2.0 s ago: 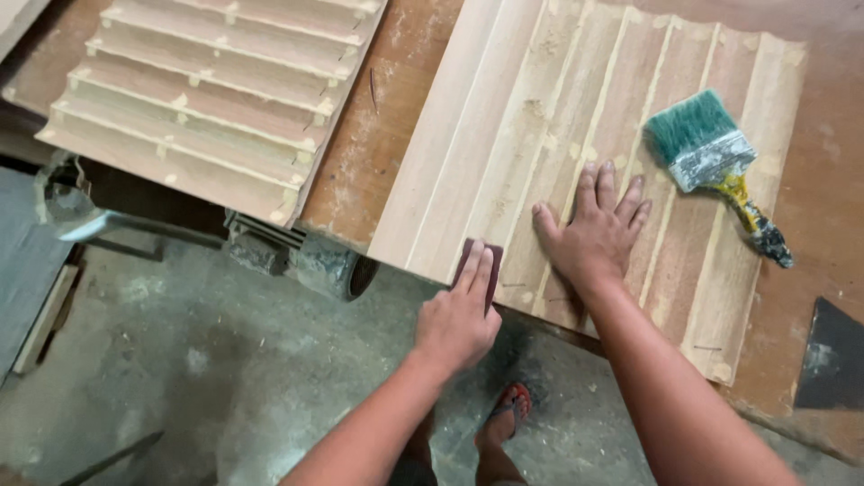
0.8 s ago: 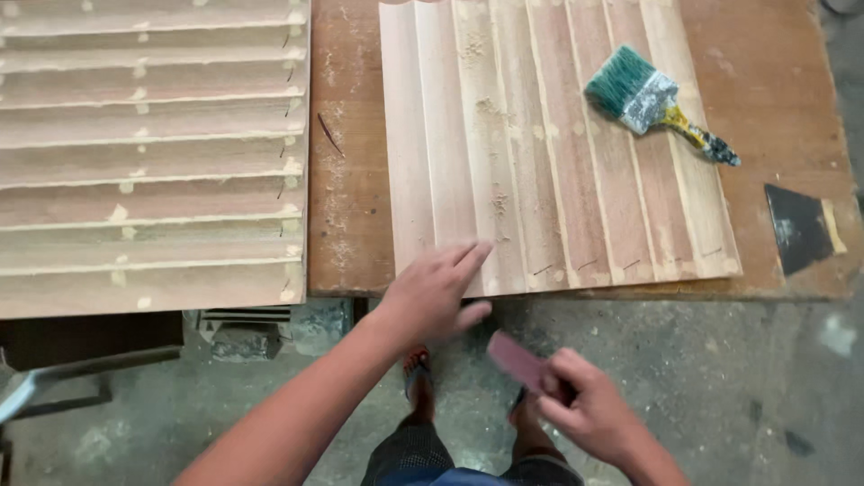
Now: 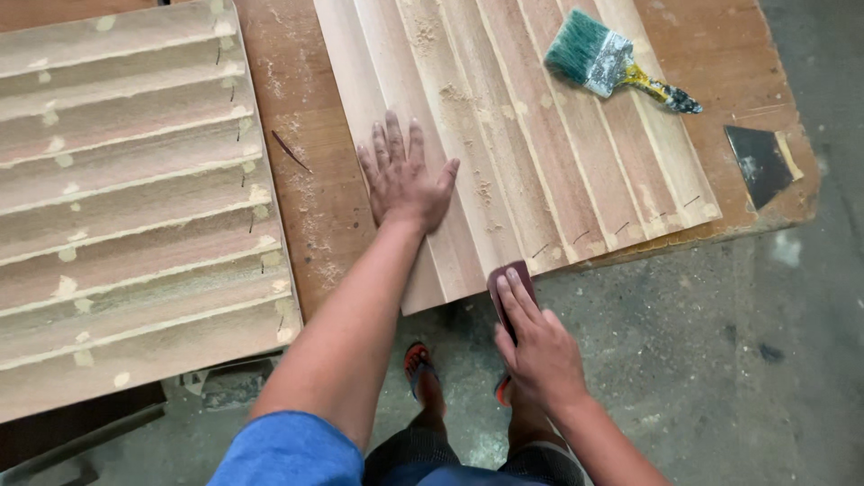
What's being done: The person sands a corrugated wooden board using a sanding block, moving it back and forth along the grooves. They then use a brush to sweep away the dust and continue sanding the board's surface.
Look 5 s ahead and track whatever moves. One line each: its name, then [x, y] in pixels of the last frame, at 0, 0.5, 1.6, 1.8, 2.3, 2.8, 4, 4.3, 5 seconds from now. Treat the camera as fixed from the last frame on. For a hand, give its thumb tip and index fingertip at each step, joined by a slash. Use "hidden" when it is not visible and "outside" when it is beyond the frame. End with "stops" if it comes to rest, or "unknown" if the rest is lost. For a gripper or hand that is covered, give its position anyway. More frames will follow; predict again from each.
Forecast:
maroon sandpaper block: [512, 293] [500, 267] [527, 311] [503, 284] [502, 270] [512, 300] [507, 280] [500, 271] [502, 274]
left hand: [457, 160]/[413, 119] [468, 169]/[422, 122] [467, 172]/[420, 125] [469, 173]/[423, 126] [468, 171]/[422, 124] [467, 172]/[421, 125] stops
right hand: [495, 328]/[498, 279] [488, 304]/[487, 254] [516, 354]/[514, 300] [488, 335]/[494, 269] [495, 316]/[492, 255] [512, 353]/[498, 290] [507, 327]/[492, 263] [495, 321]/[490, 257] [500, 326]/[496, 262]

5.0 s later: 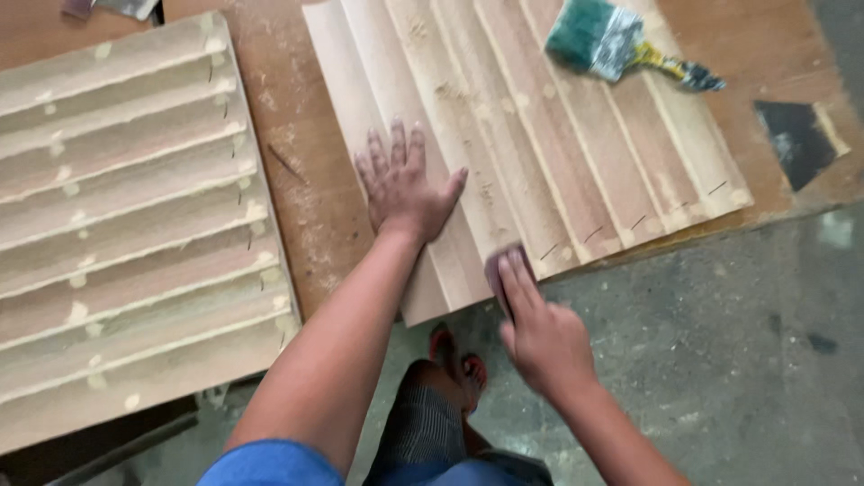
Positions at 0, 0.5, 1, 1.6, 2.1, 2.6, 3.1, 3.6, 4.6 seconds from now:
maroon sandpaper block: [509, 274] [516, 282] [516, 281] [505, 259] [522, 288] [507, 257] [520, 297] [506, 261] [510, 259]
right hand: [510, 329]/[502, 261] [509, 332]/[508, 265] [504, 336]/[508, 267] [496, 306]/[499, 242] [518, 345]/[513, 277] [504, 311]/[499, 243] [520, 354]/[512, 285] [506, 313]/[500, 246] [503, 312]/[501, 246]

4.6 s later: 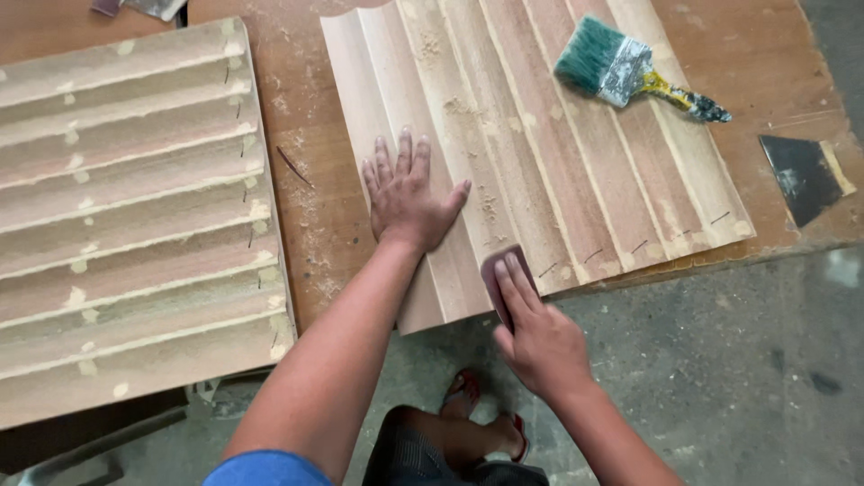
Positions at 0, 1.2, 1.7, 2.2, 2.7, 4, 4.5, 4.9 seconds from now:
maroon sandpaper block: [508, 277] [517, 307] [513, 282] [506, 284] [511, 291] [487, 215] [499, 241] [496, 230]
left hand: [469, 182]/[424, 138] [471, 181]/[426, 136] [468, 181]/[422, 136] [467, 182]/[424, 141] [431, 177]/[427, 142] stops
right hand: [498, 330]/[500, 263] [508, 360]/[504, 294] [510, 347]/[502, 281] [503, 349]/[493, 281] [453, 393]/[495, 289] [420, 295]/[476, 208] [440, 340]/[484, 243] [449, 333]/[481, 231]

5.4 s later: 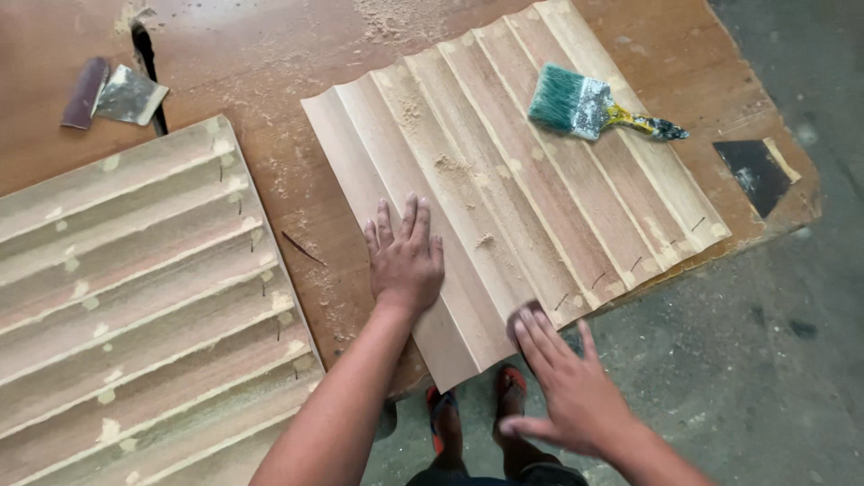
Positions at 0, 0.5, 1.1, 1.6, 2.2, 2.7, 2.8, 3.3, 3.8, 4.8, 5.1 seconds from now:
maroon sandpaper block: [528, 325] [526, 318] [490, 251] [490, 252] [519, 310] [498, 272] [465, 215] [461, 210] [462, 202] [468, 205] [520, 304]
right hand: [493, 427]/[516, 324] [484, 416]/[507, 315] [455, 337]/[475, 247] [453, 335]/[475, 245] [488, 397]/[504, 306] [469, 346]/[480, 272] [440, 262]/[448, 209] [437, 249]/[450, 205] [418, 244]/[450, 199] [432, 271]/[454, 201] [482, 384]/[502, 302]

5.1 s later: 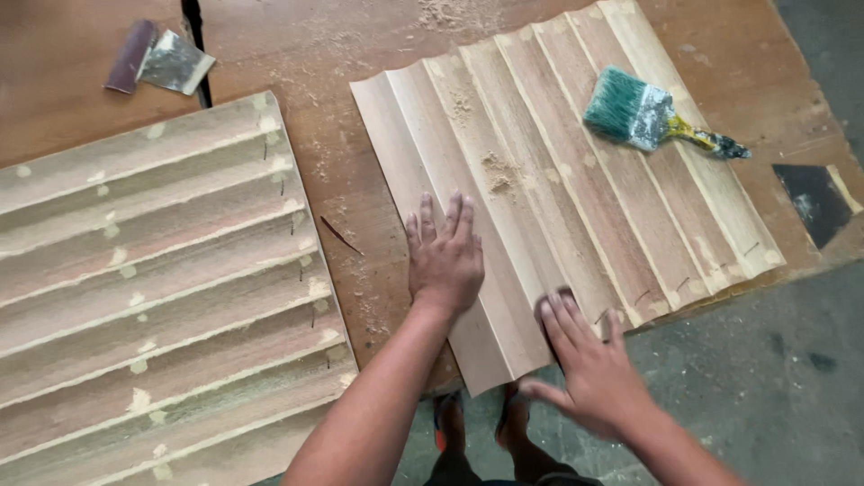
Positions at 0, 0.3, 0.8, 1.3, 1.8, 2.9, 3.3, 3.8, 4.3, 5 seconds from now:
maroon sandpaper block: [559, 313] [524, 235] [580, 343] [555, 288] [580, 323] [533, 218] [543, 255] [536, 208] [530, 195] [560, 275]
left hand: [477, 242]/[469, 204] [477, 236]/[471, 200] [610, 366]/[587, 304] [563, 307]/[562, 261] [683, 355]/[579, 317] [637, 231]/[527, 204] [653, 282]/[542, 243] [642, 234]/[535, 196] [632, 214]/[524, 187] [663, 307]/[559, 265]
right hand: [515, 392]/[540, 310] [495, 312]/[509, 235] [606, 331]/[568, 328] [552, 201]/[548, 162] [549, 199]/[547, 162] [555, 196]/[543, 161] stops

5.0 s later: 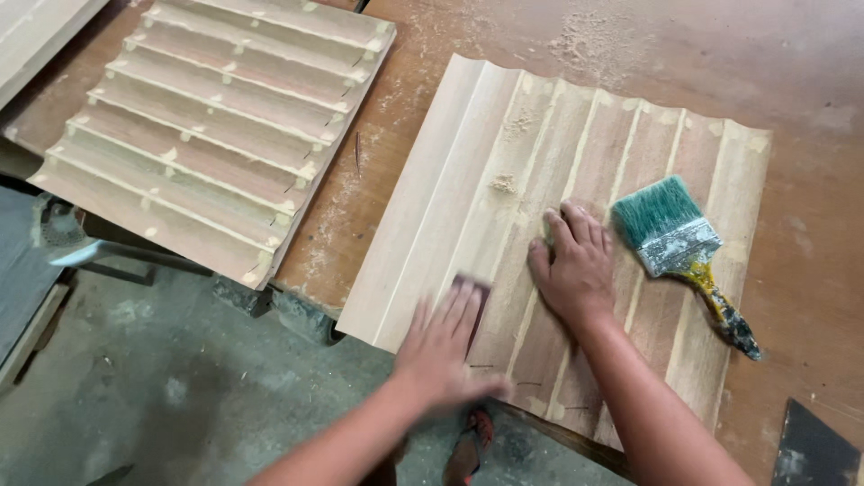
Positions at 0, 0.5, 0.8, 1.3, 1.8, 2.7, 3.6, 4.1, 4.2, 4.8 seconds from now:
maroon sandpaper block: [467, 300] [482, 259] [456, 318] [456, 329] [451, 313] [463, 298] [447, 329] [431, 344] [448, 293] [448, 297]
left hand: [518, 390]/[480, 296] [532, 344]/[498, 244] [507, 420]/[465, 313] [502, 433]/[462, 326] [506, 416]/[462, 315] [513, 379]/[472, 291] [487, 436]/[452, 329] [513, 422]/[461, 328] [547, 364]/[489, 278] [523, 364]/[474, 287]
right hand: [537, 245]/[548, 215] [533, 248]/[548, 215] [538, 244]/[549, 212] [540, 245]/[552, 214] [533, 246]/[548, 216] [548, 239]/[549, 217] [553, 241]/[550, 224] [535, 241]/[549, 218] stops

